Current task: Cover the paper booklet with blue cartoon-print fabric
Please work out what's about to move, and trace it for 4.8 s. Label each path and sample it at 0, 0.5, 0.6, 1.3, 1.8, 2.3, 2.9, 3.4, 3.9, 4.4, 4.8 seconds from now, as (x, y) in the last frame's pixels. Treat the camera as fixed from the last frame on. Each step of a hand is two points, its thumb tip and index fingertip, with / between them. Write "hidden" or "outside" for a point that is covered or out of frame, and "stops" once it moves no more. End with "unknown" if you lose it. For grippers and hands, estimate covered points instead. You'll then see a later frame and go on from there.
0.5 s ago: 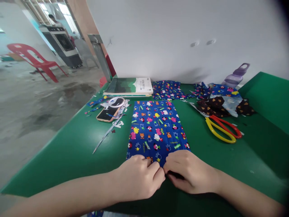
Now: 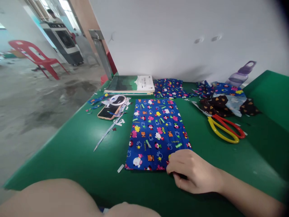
white tape roll: (118, 99) (118, 99) (118, 99) (161, 115) (172, 133) (165, 138) (162, 133) (164, 135) (166, 143) (174, 148) (169, 142)
right hand: (176, 174)/(168, 177) (176, 170)/(170, 174) (176, 167)/(170, 172) (179, 150)/(175, 148) (181, 140)/(179, 127) (178, 153)/(167, 141) (177, 154)/(171, 130) (176, 161)/(166, 142) (173, 161)/(164, 155) (180, 150)/(169, 136) (183, 143)/(180, 138)

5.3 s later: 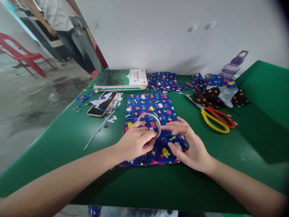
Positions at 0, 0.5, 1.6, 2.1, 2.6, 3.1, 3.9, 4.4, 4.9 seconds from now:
white tape roll: (149, 127) (151, 128) (152, 133) (151, 133) (152, 134) (156, 138) (118, 101) stops
left hand: (153, 138)/(155, 140) (154, 139)/(156, 141) (159, 146)/(153, 146) (159, 144)/(155, 144) (157, 143)/(154, 145) (157, 143)/(153, 149) (126, 109)/(126, 104) (130, 111)/(131, 110) (134, 113)/(131, 104)
right hand: (171, 144)/(173, 136) (171, 144)/(171, 136) (165, 147)/(163, 145) (165, 147)/(162, 143) (163, 145)/(162, 144) (171, 162)/(168, 167) (175, 127)/(179, 112) (177, 123)/(184, 109) (182, 118)/(188, 106)

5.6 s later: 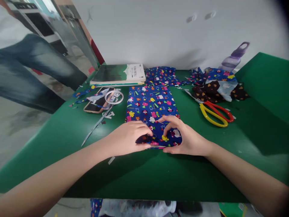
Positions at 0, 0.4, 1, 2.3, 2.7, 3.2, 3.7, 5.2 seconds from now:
left hand: (150, 145)/(152, 137) (146, 128)/(149, 122) (147, 126)/(151, 126) (149, 130)/(157, 127) stops
right hand: (166, 150)/(162, 118) (167, 137)/(164, 112) (166, 137)/(164, 112) (166, 131)/(163, 127) (167, 130)/(164, 129) (166, 130)/(163, 129) (166, 130)/(163, 128) (164, 133)/(162, 133)

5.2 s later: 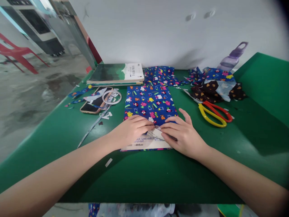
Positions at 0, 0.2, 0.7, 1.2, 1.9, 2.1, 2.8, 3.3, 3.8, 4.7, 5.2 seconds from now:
left hand: (148, 132)/(155, 129) (147, 132)/(156, 129) (146, 132)/(155, 129) (147, 132)/(156, 129) (147, 132)/(156, 129) (147, 132)/(156, 129) (148, 132)/(155, 130) (147, 131)/(156, 128) (147, 132)/(156, 129) (144, 129)/(153, 127) (150, 130)/(161, 123)
right hand: (163, 134)/(161, 134) (164, 133)/(161, 133) (161, 137)/(158, 130) (170, 129)/(161, 129) (170, 129)/(162, 133) (168, 129)/(161, 132) (171, 128)/(165, 132) (170, 132)/(159, 131) (172, 129)/(164, 134) (164, 138)/(165, 137) (164, 135)/(165, 135)

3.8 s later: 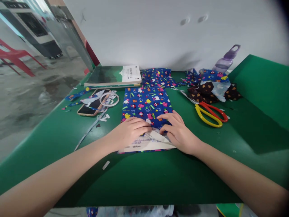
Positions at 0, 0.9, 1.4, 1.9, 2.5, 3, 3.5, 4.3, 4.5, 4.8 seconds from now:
left hand: (144, 133)/(153, 131) (141, 130)/(150, 128) (147, 131)/(157, 124) (160, 127)/(162, 128) (159, 126)/(164, 122) (159, 127)/(165, 124) (160, 129)/(158, 131) stops
right hand: (169, 130)/(161, 135) (160, 139)/(162, 138) (161, 136)/(161, 136) (162, 135)/(165, 136) (164, 131)/(163, 133) stops

